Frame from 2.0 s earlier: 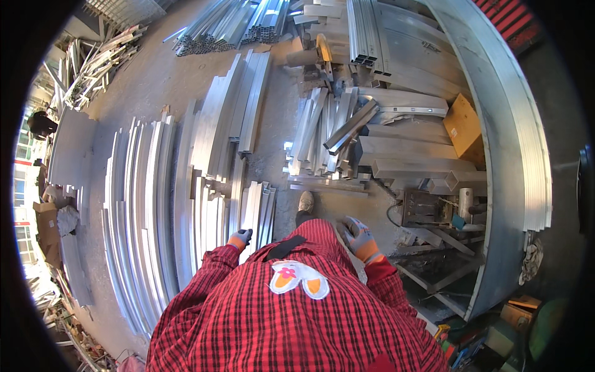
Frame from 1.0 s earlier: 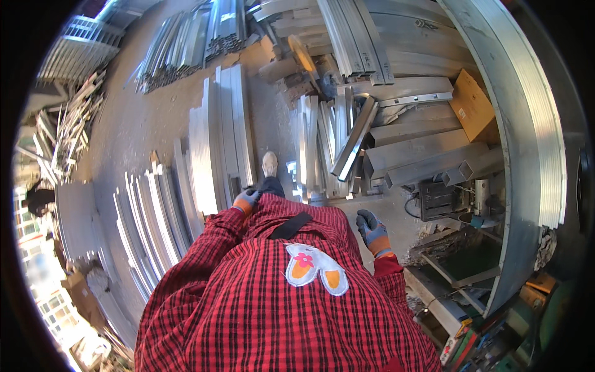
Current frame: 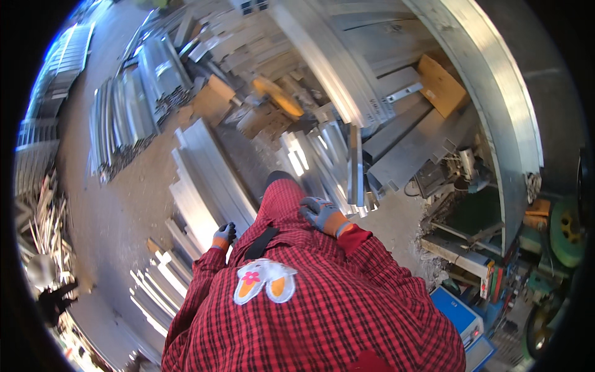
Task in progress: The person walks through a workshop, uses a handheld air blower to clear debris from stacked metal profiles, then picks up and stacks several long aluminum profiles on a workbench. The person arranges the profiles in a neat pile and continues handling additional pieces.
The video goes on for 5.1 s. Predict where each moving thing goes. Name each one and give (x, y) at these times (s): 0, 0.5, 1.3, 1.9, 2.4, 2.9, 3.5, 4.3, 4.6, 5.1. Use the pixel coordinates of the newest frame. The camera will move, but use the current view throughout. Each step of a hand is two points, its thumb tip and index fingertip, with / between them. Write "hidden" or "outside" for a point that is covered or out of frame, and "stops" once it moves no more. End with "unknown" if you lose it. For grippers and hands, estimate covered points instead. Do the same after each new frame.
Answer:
bundle of ribbed aluminum profiles: hidden hidden hidden hidden hidden hidden outside (252, 3) outside (259, 1)
left hand: (231, 223)/(233, 224) (215, 188)/(218, 193) (214, 134)/(215, 140) (207, 103)/(206, 112) (233, 71)/(238, 80) (259, 38)/(270, 50) (286, 45)/(294, 43) (284, 47)/(288, 46) (287, 45)/(291, 45) (274, 36)/(285, 40)
right hand: (302, 211)/(303, 202) (305, 178)/(304, 172) (308, 132)/(307, 130) (261, 124)/(263, 123) (286, 130)/(290, 129) (292, 78)/(317, 65) (284, 38)/(307, 15) (291, 13)/(307, 2) (298, 8)/outside (322, 9)/outside

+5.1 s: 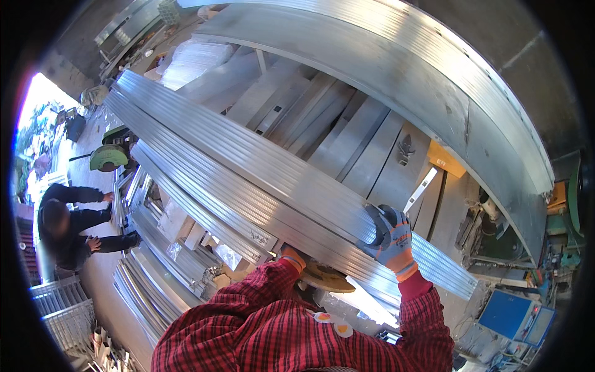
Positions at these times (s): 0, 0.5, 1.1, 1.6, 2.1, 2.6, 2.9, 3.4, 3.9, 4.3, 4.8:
long ribbed aluminum profile: (270, 167) (308, 131) (332, 119) (339, 124) (371, 138) stops
long ribbed aluminum profile: hidden hidden hidden hidden (269, 219) (291, 227) (289, 226) (287, 225) (245, 183) (225, 180) (231, 193)
bundle of ribbed aluminum profiles: (253, 203) (264, 210) (265, 216) (269, 222) (263, 227) (274, 229) (274, 228) (271, 226) (235, 201) (217, 201) (226, 198)
left hand: (294, 232)/(304, 225) (299, 241)/(305, 234) (302, 247)/(303, 239) (304, 249)/(303, 239) (308, 252)/(304, 241) (307, 250)/(305, 236) (306, 250)/(305, 234) (301, 248)/(303, 231) (306, 256)/(313, 243) (308, 242)/(316, 239) (307, 246)/(313, 243)
right hand: (359, 244)/(372, 211) (386, 212)/(394, 187) (398, 177)/(410, 149) (396, 173)/(409, 148) (334, 197)/(346, 174) (308, 260)/(319, 221) (317, 256)/(318, 223) (316, 262)/(321, 221) (324, 259)/(328, 223) (330, 263)/(332, 229) (330, 284)/(330, 247)

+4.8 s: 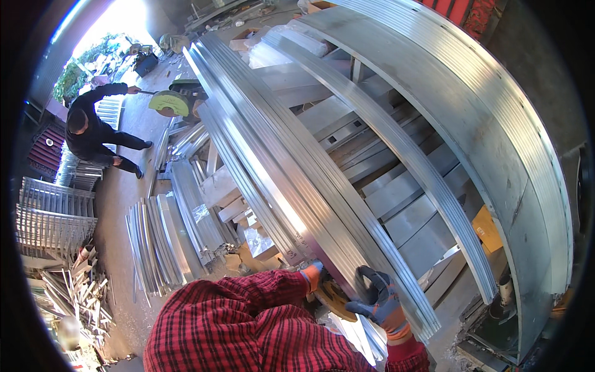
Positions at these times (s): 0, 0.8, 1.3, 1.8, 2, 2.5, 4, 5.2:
long ribbed aluminum profile: (293, 186) (384, 144) (423, 167) (437, 173) (433, 172) (385, 125) stops
bundle of ribbed aluminum profiles: (281, 187) (298, 189) (309, 223) (307, 216) (305, 215) (309, 213) (304, 200) (316, 179)
left hand: (336, 263)/(342, 262) (338, 254)/(343, 261) (324, 248)/(333, 250) (326, 249)/(334, 251) (324, 248)/(333, 254) (328, 252)/(336, 253) (340, 245)/(352, 247) (366, 264)/(377, 267)
right hand: (349, 308)/(363, 274) (418, 272)/(439, 240) (436, 238)/(457, 212) (448, 221)/(462, 192) (446, 223)/(461, 196) (430, 221)/(446, 204) (379, 320)/(407, 290) (394, 340)/(427, 318)

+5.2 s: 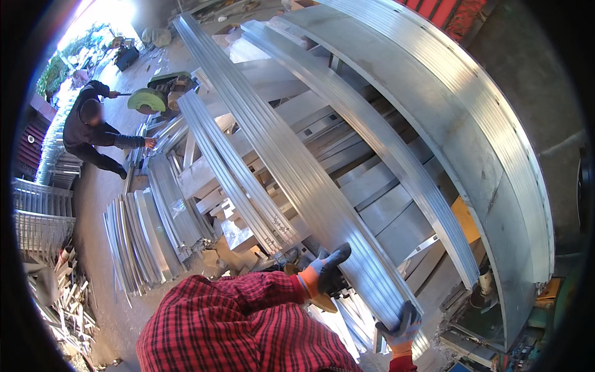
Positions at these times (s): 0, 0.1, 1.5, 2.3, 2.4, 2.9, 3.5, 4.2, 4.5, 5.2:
bundle of ribbed aluminum profiles: (293, 167) (298, 164) (417, 172) (416, 167) (410, 164) (399, 144) stops
bundle of ribbed aluminum profiles: (312, 192) (312, 192) (312, 192) (312, 192) (312, 192) (312, 192) (308, 181) (319, 189) (312, 181) (347, 179)
left hand: (344, 250)/(354, 254) (353, 248)/(361, 250) (432, 180)/(432, 186) (441, 175)/(429, 190) (435, 179)/(420, 195) (422, 160)/(407, 172) (337, 228)/(332, 232) (311, 203)/(331, 199) (320, 203)/(334, 199) (365, 219)/(373, 213)
right hand: (377, 327)/(408, 304) (382, 328)/(414, 305) (454, 255)/(472, 244) (455, 248)/(472, 241) (449, 247)/(464, 240) (446, 248)/(466, 239) (369, 284)/(392, 258) (373, 285)/(397, 257) (380, 297)/(404, 269) (409, 316)/(434, 292)

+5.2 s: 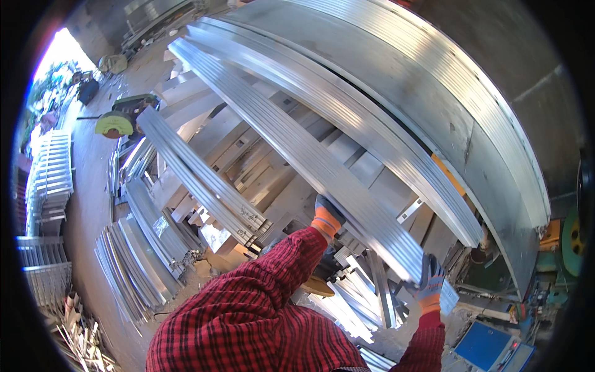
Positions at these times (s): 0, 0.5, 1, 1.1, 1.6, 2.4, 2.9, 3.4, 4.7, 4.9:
bundle of ribbed aluminum profiles: (311, 158) (340, 146) (315, 137) (328, 138) (324, 134) (316, 122) (315, 112) (340, 130) (389, 164) (389, 164)
left hand: (339, 195)/(346, 187) (361, 175)/(359, 164) (350, 165)/(359, 164) (350, 160)/(359, 162) (353, 165)/(353, 180) (297, 109)/(305, 117) (327, 102)/(327, 117) (330, 103)/(318, 121) (315, 93)/(303, 113) (307, 91)/(307, 116)
right hand: (408, 284)/(427, 254) (426, 239)/(441, 212) (416, 235)/(432, 216) (417, 237)/(434, 218) (415, 228)/(438, 216) (400, 215)/(417, 194) (425, 211)/(444, 197) (424, 209)/(441, 195) (347, 287)/(365, 283) (329, 294)/(345, 290)

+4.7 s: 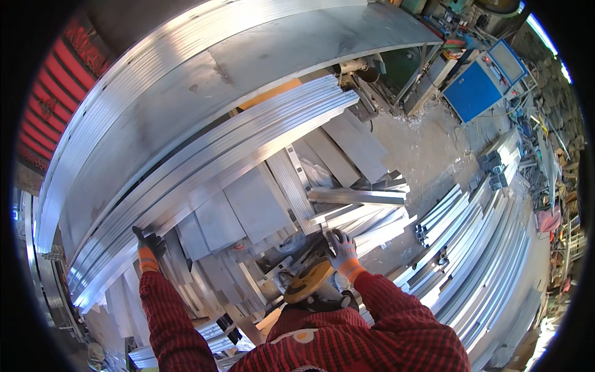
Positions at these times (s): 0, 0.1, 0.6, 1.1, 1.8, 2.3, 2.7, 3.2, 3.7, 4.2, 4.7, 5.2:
left hand: (133, 225)/(148, 242) (130, 232)/(154, 234) (172, 228)/(176, 225) (261, 228)/(230, 209) (265, 232)/(235, 213) (259, 233)/(229, 215) (257, 227)/(230, 210) (261, 226)/(240, 210) (331, 297)/(313, 295) (363, 265)/(344, 263) (358, 270)/(351, 272) (368, 299)/(364, 301)
right hand: (325, 251)/(329, 231) (328, 268)/(331, 250) (323, 276)/(326, 264) (320, 286)/(322, 273) (325, 285)/(325, 275) (349, 290)/(347, 283) (362, 304)/(361, 300) (391, 299)/(393, 290) (405, 264)/(405, 256) (425, 265)/(425, 260) (430, 255)/(430, 250) (429, 219)/(427, 213)

